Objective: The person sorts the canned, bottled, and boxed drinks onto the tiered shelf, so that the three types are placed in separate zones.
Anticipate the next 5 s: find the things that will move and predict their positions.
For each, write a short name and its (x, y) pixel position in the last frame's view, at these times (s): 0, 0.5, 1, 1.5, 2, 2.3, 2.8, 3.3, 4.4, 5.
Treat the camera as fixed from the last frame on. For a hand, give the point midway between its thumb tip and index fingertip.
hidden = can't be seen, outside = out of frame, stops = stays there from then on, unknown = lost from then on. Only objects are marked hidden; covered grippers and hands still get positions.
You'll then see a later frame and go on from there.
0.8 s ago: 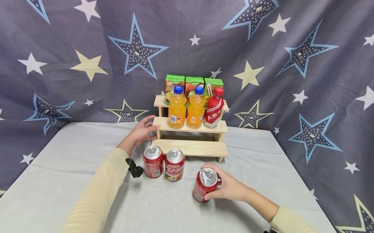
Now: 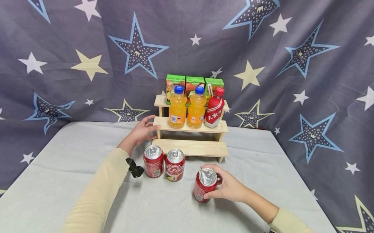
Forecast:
red cola can with dented top: (205, 185) (206, 180) (206, 173) (207, 167) (207, 160) (205, 155) (202, 147) (197, 140) (185, 138) (178, 136)
right hand: (199, 180) (200, 174) (200, 168) (201, 162) (201, 155) (199, 150) (196, 141) (191, 133) (179, 131) (173, 128)

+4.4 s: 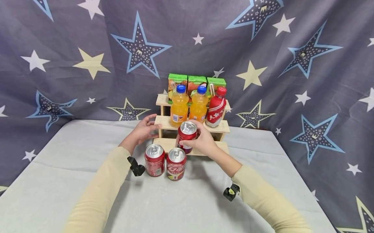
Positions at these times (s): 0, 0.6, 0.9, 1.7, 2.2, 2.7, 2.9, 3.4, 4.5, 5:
red cola can with dented top: (186, 137) (180, 135) stops
right hand: (180, 131) (174, 128) (173, 129) (174, 128) (178, 130) (182, 135) (182, 138) (178, 151) (172, 158) (175, 159)

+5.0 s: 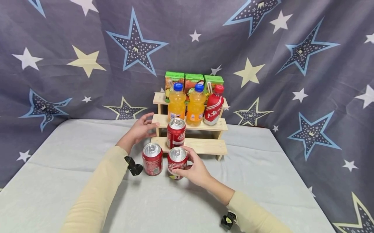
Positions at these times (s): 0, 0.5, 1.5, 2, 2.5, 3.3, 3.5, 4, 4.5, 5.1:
red cola can with yellow patch: (177, 163) (184, 160) (197, 152) (201, 143) (199, 136) (197, 135) stops
right hand: (172, 158) (180, 154) (193, 147) (197, 137) (196, 130) (194, 128) (193, 127) (191, 127) (193, 128) (197, 132)

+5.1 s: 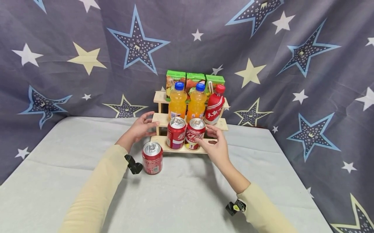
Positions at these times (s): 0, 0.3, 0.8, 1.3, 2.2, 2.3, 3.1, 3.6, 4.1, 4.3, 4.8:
red cola can with barcode: (153, 158) (153, 158) (153, 158) (153, 158) (153, 158) (153, 158) (164, 162) (175, 161) (187, 161) (191, 161) (202, 158)
right hand: (198, 132) (193, 136) (177, 146) (159, 154) (148, 154) (148, 154) (161, 156) (172, 156) (183, 156) (187, 156) (199, 154)

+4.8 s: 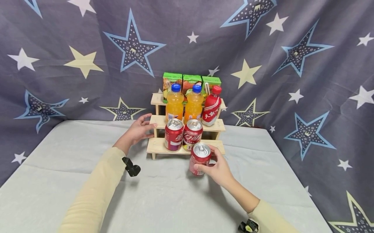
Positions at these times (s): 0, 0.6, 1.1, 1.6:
red cola can with barcode: (200, 159) (211, 151) (218, 139) (215, 137)
right hand: (196, 155) (209, 147) (216, 135) (214, 132)

